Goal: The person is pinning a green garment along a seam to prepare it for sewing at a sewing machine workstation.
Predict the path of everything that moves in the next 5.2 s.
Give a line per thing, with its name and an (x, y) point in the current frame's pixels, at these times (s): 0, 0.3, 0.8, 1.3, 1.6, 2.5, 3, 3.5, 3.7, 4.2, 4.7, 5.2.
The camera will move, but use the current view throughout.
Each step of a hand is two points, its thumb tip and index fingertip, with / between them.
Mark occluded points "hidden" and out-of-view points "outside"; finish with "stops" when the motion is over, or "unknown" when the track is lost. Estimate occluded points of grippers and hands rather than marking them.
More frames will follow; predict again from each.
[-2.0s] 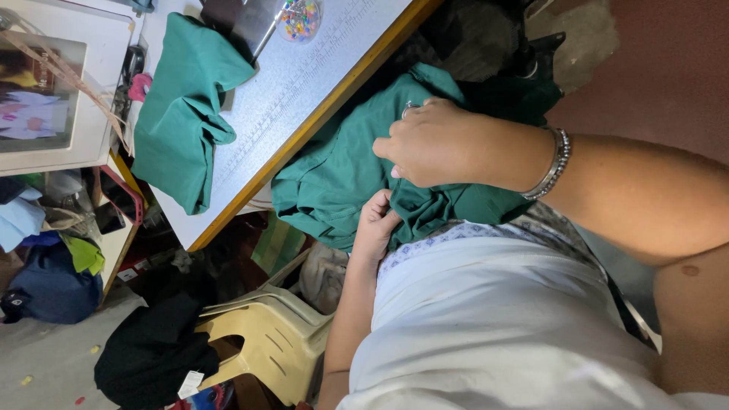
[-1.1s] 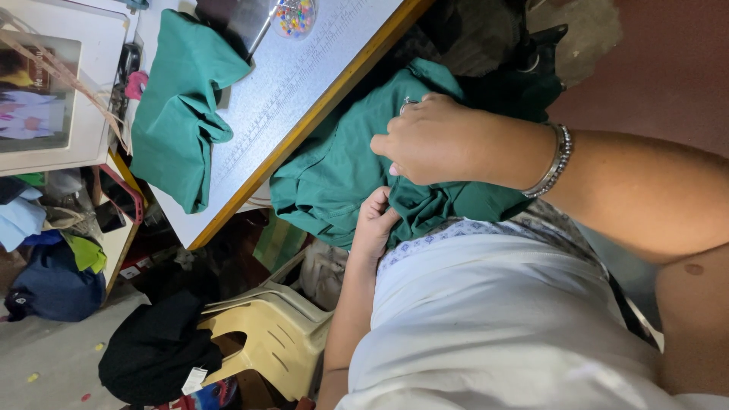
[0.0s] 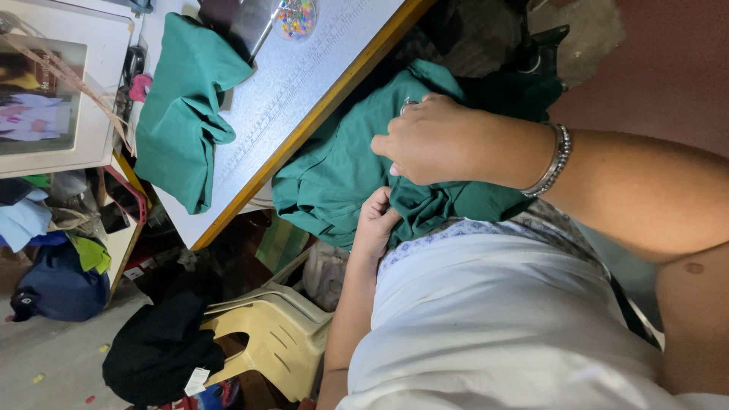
right hand: (397, 166)/(384, 151) (397, 166)/(383, 150) (398, 167)/(386, 152) (398, 169)/(388, 152) (397, 169)/(388, 152) (398, 170)/(391, 154) (397, 171)/(393, 155) (396, 172)/(394, 155) (395, 172)/(394, 155) (395, 173)/(398, 156) stops

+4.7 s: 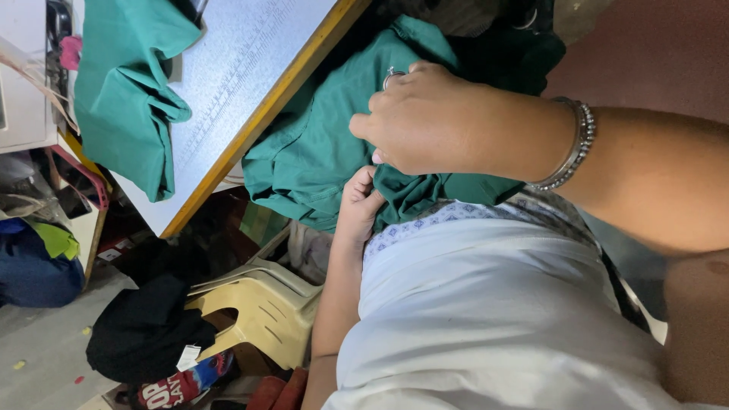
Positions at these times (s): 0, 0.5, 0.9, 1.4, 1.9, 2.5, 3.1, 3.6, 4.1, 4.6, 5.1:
right hand: (381, 153)/(386, 134) (382, 153)/(388, 132) (380, 152)/(387, 134) (381, 153)/(390, 135) (380, 155)/(389, 136) (378, 153)/(380, 134) (378, 153)/(389, 138) (383, 151)/(391, 139) (380, 156)/(392, 145) (391, 147)/(393, 149) (399, 148)/(396, 155)

